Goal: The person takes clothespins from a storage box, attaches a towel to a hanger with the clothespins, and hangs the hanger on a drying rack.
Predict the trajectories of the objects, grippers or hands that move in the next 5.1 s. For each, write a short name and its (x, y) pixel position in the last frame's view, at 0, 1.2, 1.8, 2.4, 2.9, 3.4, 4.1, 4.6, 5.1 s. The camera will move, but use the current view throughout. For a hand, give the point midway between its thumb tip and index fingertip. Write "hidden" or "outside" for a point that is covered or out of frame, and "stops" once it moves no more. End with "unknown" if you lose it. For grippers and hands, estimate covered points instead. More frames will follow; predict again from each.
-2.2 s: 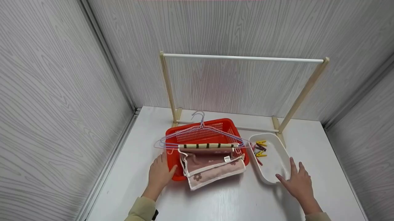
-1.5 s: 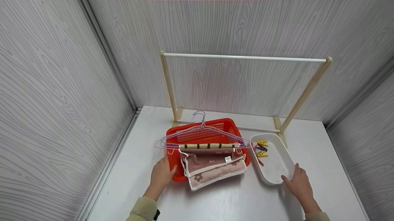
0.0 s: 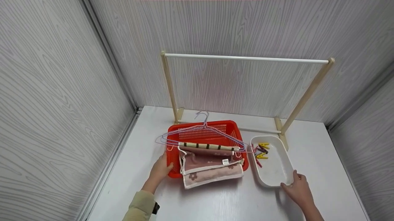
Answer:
white storage box: (272, 161) (269, 153) (268, 151) (268, 152) (268, 151) (268, 150) stops
right hand: (286, 173) (280, 165) (280, 164) (284, 162) (283, 155) (284, 152) stops

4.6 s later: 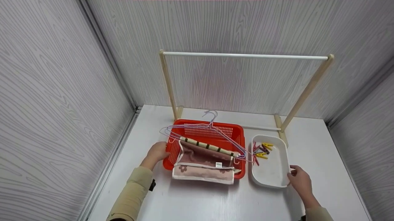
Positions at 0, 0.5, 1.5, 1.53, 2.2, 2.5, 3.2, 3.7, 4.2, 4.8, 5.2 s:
right hand: (287, 166) (287, 167) (288, 159) (288, 159) (278, 153) (273, 152) (262, 156) (258, 157) (256, 157) (253, 158) (253, 159)

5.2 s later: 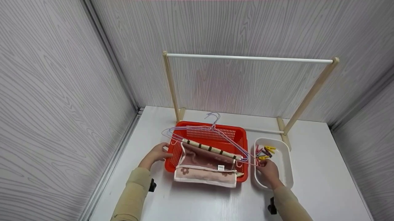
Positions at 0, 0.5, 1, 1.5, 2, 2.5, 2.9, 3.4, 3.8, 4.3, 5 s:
right hand: (255, 162) (254, 163) (255, 161) (257, 160) (256, 160) (258, 160) (259, 159) (257, 160) (259, 162) (262, 161) (263, 161)

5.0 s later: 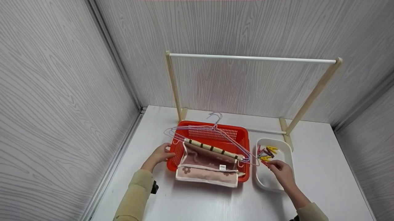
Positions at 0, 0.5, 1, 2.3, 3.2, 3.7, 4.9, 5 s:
pink hanger: (214, 136) (214, 136) (214, 136) (214, 137) (214, 137) (214, 139) (220, 142) (220, 142)
left hand: (172, 148) (170, 149) (164, 140) (163, 127) (166, 127) (172, 140) (176, 144) (177, 144)
right hand: (265, 161) (266, 163) (265, 164) (267, 166) (269, 166) stops

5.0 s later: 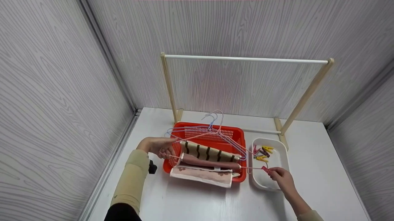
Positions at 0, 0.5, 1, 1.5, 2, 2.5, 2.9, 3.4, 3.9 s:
pink hanger: (217, 142) (218, 146) (218, 143) (220, 141) (220, 128) (224, 113) (230, 111) (233, 102) (238, 104)
left hand: (173, 145) (175, 147) (178, 143) (178, 139) (175, 129) (177, 117) (178, 113) (179, 109) (184, 110)

